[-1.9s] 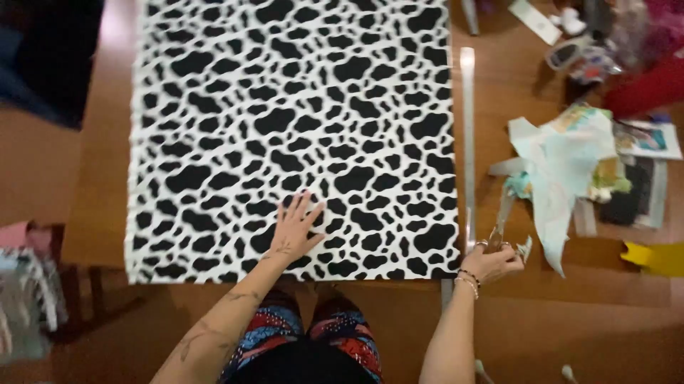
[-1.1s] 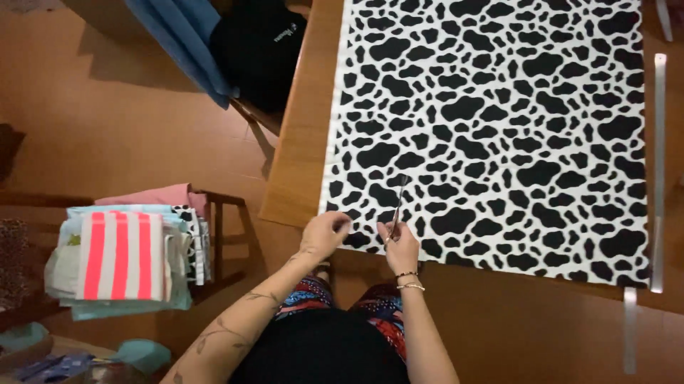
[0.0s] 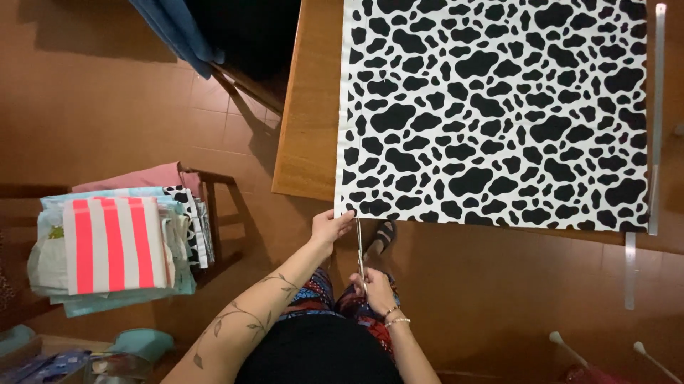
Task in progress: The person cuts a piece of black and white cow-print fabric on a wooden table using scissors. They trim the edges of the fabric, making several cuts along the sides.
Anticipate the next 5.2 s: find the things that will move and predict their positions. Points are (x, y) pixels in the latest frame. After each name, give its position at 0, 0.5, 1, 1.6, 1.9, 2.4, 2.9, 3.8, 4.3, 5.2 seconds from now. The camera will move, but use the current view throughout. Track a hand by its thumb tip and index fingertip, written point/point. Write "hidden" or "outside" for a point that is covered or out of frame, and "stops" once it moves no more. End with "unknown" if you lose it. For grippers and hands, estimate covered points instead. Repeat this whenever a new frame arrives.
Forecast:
metal scissors: (360, 254) (358, 250) (357, 248) (357, 248) (355, 247) (356, 242) (357, 230) (357, 222) (358, 224) (359, 207)
black and white cow-print fabric: (495, 107) (496, 110) (495, 109) (496, 107) (496, 106) (496, 106) (496, 107) (497, 104) (498, 104) (496, 93)
left hand: (354, 212)/(352, 211) (355, 212)/(347, 212) (354, 212)/(346, 212) (354, 212)/(346, 212) (354, 212)/(346, 212) (355, 212)/(346, 211) (353, 212)/(344, 212) (351, 214)/(346, 214) (353, 189)/(346, 197) (356, 183)/(348, 186)
right hand: (350, 274)/(354, 286) (341, 263)/(351, 280) (340, 259)/(349, 277) (338, 259)/(351, 278) (337, 258)/(350, 278) (338, 250)/(351, 268) (339, 241)/(349, 258) (339, 232)/(349, 253) (338, 235)/(354, 255) (343, 221)/(351, 240)

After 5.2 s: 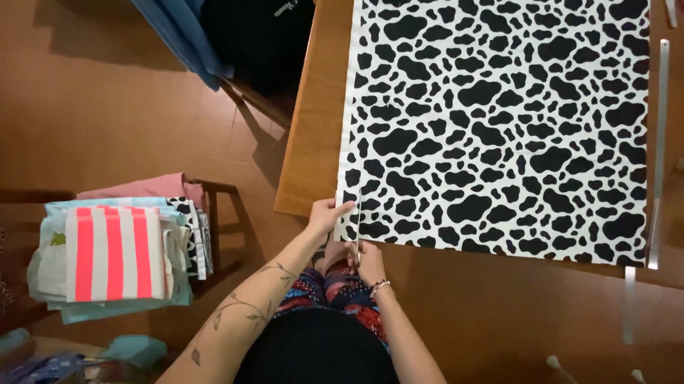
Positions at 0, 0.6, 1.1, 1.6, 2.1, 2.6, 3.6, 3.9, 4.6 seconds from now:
metal scissors: (358, 229) (357, 233) (358, 221) (359, 217) (359, 214) (359, 203) (361, 197) (362, 200) (363, 183)
black and white cow-print fabric: (497, 124) (499, 123) (501, 119) (500, 116) (501, 104) (500, 106) (500, 102) (501, 100) (500, 95)
left hand: (355, 205)/(348, 207) (356, 204)/(350, 208) (355, 204)/(350, 207) (355, 204)/(349, 207) (355, 204)/(350, 208) (354, 204)/(349, 208) (352, 205)/(350, 209) (358, 153)/(352, 159) (365, 150)/(356, 154)
right hand: (341, 243)/(349, 262) (339, 244)/(350, 265) (342, 231)/(350, 254) (341, 228)/(352, 250) (341, 227)/(353, 249) (345, 215)/(354, 235) (345, 207)/(355, 230) (344, 213)/(358, 231) (349, 192)/(360, 215)

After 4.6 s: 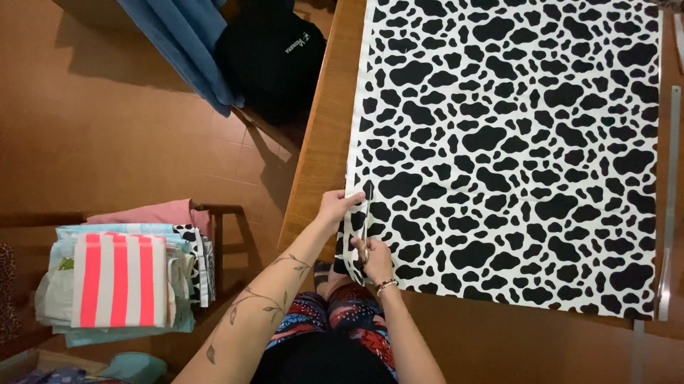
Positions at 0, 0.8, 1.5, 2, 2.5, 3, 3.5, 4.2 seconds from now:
metal scissors: (366, 226) (368, 217) (368, 212) (368, 206) (368, 190) (370, 196) (373, 184) (372, 184)
left hand: (368, 195)/(359, 196) (365, 196)/(358, 197) (364, 197)/(358, 198) (363, 197)/(357, 200) (362, 196)/(357, 198) (363, 171)/(358, 176) (369, 157)/(360, 160) (368, 156)/(362, 158)
right hand: (351, 235)/(361, 258) (350, 222)/(361, 247) (350, 216)/(363, 240) (350, 215)/(363, 237) (355, 200)/(364, 221) (351, 204)/(363, 226) (354, 188)/(363, 214) (351, 190)/(361, 215)

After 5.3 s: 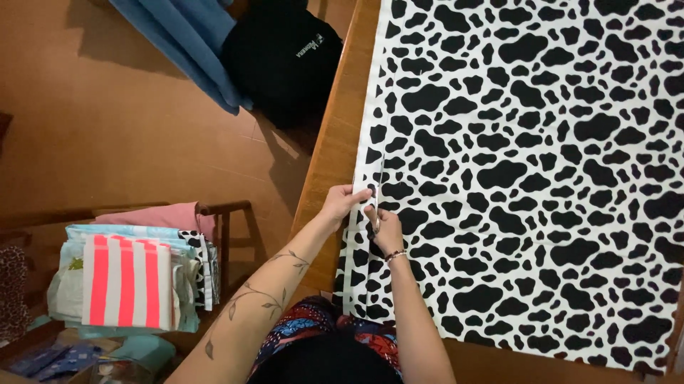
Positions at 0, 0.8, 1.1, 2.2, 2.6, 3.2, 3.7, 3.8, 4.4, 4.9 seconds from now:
metal scissors: (377, 198) (378, 190) (378, 190) (385, 176) (384, 177) (386, 163) (385, 164) (385, 159) (385, 153) (386, 143)
black and white cow-print fabric: (519, 176) (518, 175) (519, 174) (528, 150) stops
left hand: (371, 192)/(367, 192) (371, 192)/(367, 193) (370, 191)/(366, 193) (385, 144)/(375, 149) (384, 143)/(376, 148) (383, 142)/(375, 148) stops
right hand: (363, 204)/(370, 226) (366, 194)/(368, 215) (361, 194)/(369, 216) (365, 180)/(376, 208) (360, 184)/(372, 207) (369, 166)/(374, 189) (365, 170)/(371, 191) (372, 164)/(373, 181) (364, 160)/(377, 184) (370, 147)/(379, 172)

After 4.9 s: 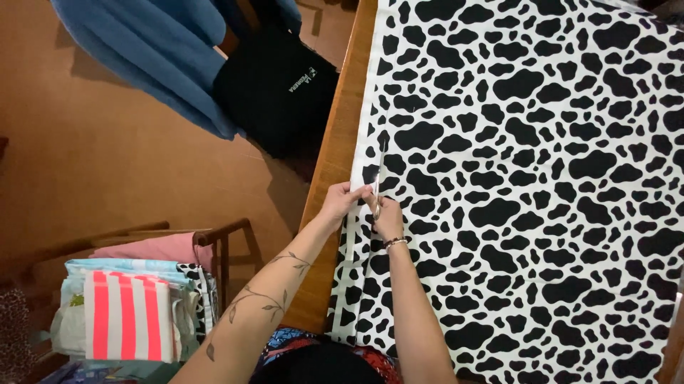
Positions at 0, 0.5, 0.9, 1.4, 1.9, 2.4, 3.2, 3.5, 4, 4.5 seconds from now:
metal scissors: (378, 186) (378, 183) (379, 178) (380, 178) (382, 169) (380, 171) (383, 161) (381, 161) (385, 148) (384, 147)
black and white cow-print fabric: (516, 195) (517, 194) (517, 192) (516, 191) (517, 189) (515, 187) (515, 187) (515, 186) (517, 178) (526, 164)
left hand: (371, 186)/(366, 190) (370, 186)/(366, 186) (370, 184)/(367, 183) (373, 149)/(366, 155) (378, 140)/(370, 143) stops
right hand: (362, 191)/(371, 214) (361, 188)/(372, 212) (364, 178)/(371, 207) (365, 179)/(373, 206) (367, 171)/(377, 200) (361, 175)/(374, 204) (367, 159)/(375, 190) (364, 161)/(375, 191) (371, 146)/(374, 178) (368, 151)/(373, 177)

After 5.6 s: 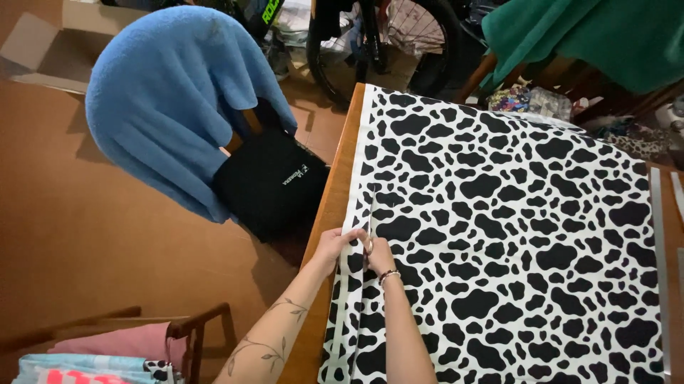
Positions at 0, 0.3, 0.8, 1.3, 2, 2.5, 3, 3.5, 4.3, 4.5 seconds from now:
metal scissors: (370, 227) (371, 227) (372, 225) (370, 228) (372, 217) (374, 208) (372, 209) (374, 202) (373, 201) (375, 219)
left hand: (361, 230)/(358, 235) (365, 197)/(360, 203) (365, 194)/(359, 197) (366, 194)/(359, 196) (366, 194)/(361, 197) (364, 196)/(359, 199) stops
right hand: (355, 227)/(362, 256) (358, 227)/(364, 258) (359, 226)/(365, 255) (353, 230)/(363, 256) (357, 218)/(366, 247) (363, 204)/(368, 235) (357, 209)/(366, 237) (363, 197)/(368, 228) (356, 202)/(364, 229) (367, 221)/(365, 249)

